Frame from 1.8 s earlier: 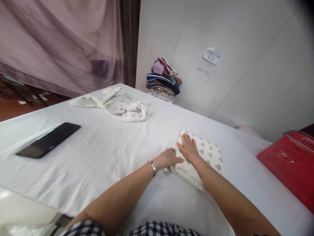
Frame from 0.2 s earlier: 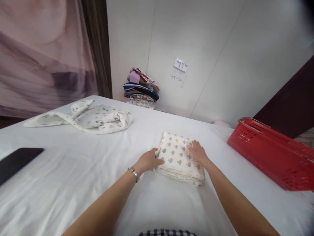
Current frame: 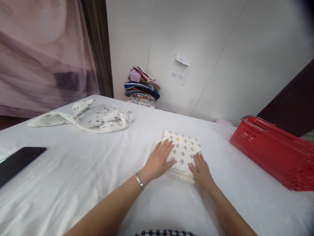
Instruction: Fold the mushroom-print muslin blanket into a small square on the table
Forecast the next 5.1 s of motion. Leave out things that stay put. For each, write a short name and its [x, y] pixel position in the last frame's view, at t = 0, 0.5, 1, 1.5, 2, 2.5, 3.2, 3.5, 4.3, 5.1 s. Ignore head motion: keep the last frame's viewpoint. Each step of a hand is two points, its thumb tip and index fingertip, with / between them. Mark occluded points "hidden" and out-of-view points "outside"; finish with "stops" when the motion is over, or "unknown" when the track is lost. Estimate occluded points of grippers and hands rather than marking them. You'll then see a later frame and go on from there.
folded mushroom-print muslin blanket: [180, 154] [181, 155] [181, 155] [183, 157] [180, 159] [180, 163] [172, 137] [173, 138] [171, 138] [170, 139]
left hand: [174, 161]/[174, 146] [175, 169]/[174, 156] [169, 145]/[160, 142] [170, 147]/[166, 148] [168, 150]/[165, 149] [165, 153]/[163, 150] [162, 133]/[159, 132] [162, 141]/[154, 135] [161, 145]/[160, 137] [159, 147]/[158, 138]
right hand: [190, 164]/[195, 155] [197, 162]/[197, 155] [203, 158]/[201, 156] [198, 158]/[192, 160] [197, 159]/[194, 155] [201, 164]/[195, 161] [188, 137]/[193, 136] [188, 144]/[192, 143] [178, 150]/[180, 141] [168, 137]/[171, 132]

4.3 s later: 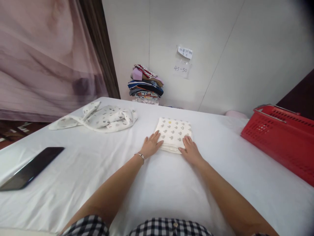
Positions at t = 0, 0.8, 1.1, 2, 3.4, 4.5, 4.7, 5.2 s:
left hand: [163, 142]/[162, 135] [162, 144]/[161, 135] [162, 144]/[161, 135] [162, 144]/[161, 136] [157, 135]/[155, 132] [159, 139]/[154, 134] [159, 139]/[154, 135] [162, 141]/[156, 134]
right hand: [181, 147]/[184, 137] [172, 133]/[175, 128] [159, 124]/[162, 118] [169, 124]/[171, 120] [194, 141]/[193, 147] [195, 157]/[195, 157] [194, 159]/[193, 158] [193, 159]/[193, 160]

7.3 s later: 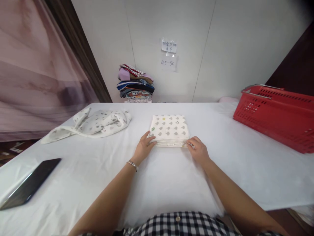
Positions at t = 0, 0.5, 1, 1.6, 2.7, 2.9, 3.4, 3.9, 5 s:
folded mushroom-print muslin blanket: [169, 130] [169, 131] [169, 130] [168, 131] [170, 132] [169, 134] [158, 143] [162, 145] [165, 145]
left hand: [155, 142]/[155, 138] [155, 141]/[157, 138] [160, 142]/[161, 141] [165, 147]/[166, 139] [150, 134]/[145, 134] [151, 135]/[146, 134] [135, 131]/[131, 131] [137, 132]/[131, 129] [142, 135]/[134, 129]
right hand: [188, 144]/[186, 142] [188, 141]/[184, 139] [181, 141]/[178, 140] [177, 147]/[173, 141] [181, 129]/[183, 129] [180, 131]/[182, 132] [182, 135]/[183, 138] [173, 132]/[176, 134] [171, 125]/[175, 130]

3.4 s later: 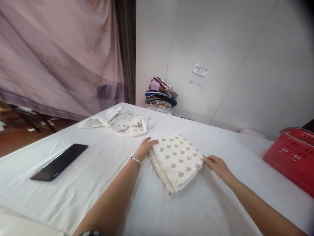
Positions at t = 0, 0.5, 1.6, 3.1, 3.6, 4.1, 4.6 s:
folded mushroom-print muslin blanket: [177, 160] [180, 163] [183, 164] stops
left hand: [159, 140]/[152, 138] [159, 141]/[153, 136] [163, 146]/[155, 137] [166, 187]/[171, 188] [167, 184]/[172, 182] [167, 180]/[173, 177] [167, 192]/[174, 186]
right hand: [205, 159]/[205, 163] [194, 152]/[196, 156] [193, 145]/[195, 150] [216, 188]/[211, 176] stops

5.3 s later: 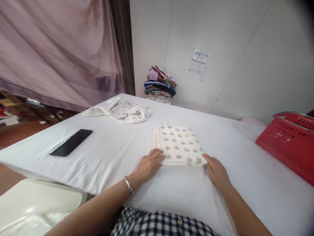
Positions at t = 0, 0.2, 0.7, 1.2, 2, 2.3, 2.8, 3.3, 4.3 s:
left hand: [159, 163]/[166, 158] [164, 168]/[165, 159] [167, 151]/[166, 142] [159, 142]/[156, 148] [156, 146]/[155, 149] [162, 141]/[157, 145] [157, 142]/[155, 143] [158, 140]/[156, 141] [158, 136]/[153, 131]
right hand: [209, 163]/[203, 154] [209, 165]/[204, 156] [184, 149]/[184, 142] [197, 145]/[197, 141] [196, 148]/[195, 144] [196, 148]/[195, 144] [196, 149]/[195, 144] [196, 149]/[195, 144] [196, 142]/[196, 138]

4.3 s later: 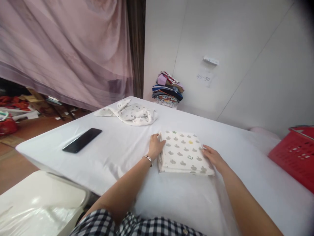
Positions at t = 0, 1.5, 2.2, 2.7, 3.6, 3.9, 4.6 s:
left hand: [164, 141]/[159, 135] [161, 138]/[159, 139] [163, 145]/[161, 146] stops
right hand: [202, 150]/[202, 146] [176, 143]/[176, 142] [166, 148]/[164, 140] [161, 150]/[160, 144] [167, 133]/[164, 128] [164, 129]/[164, 127] [162, 129]/[163, 131]

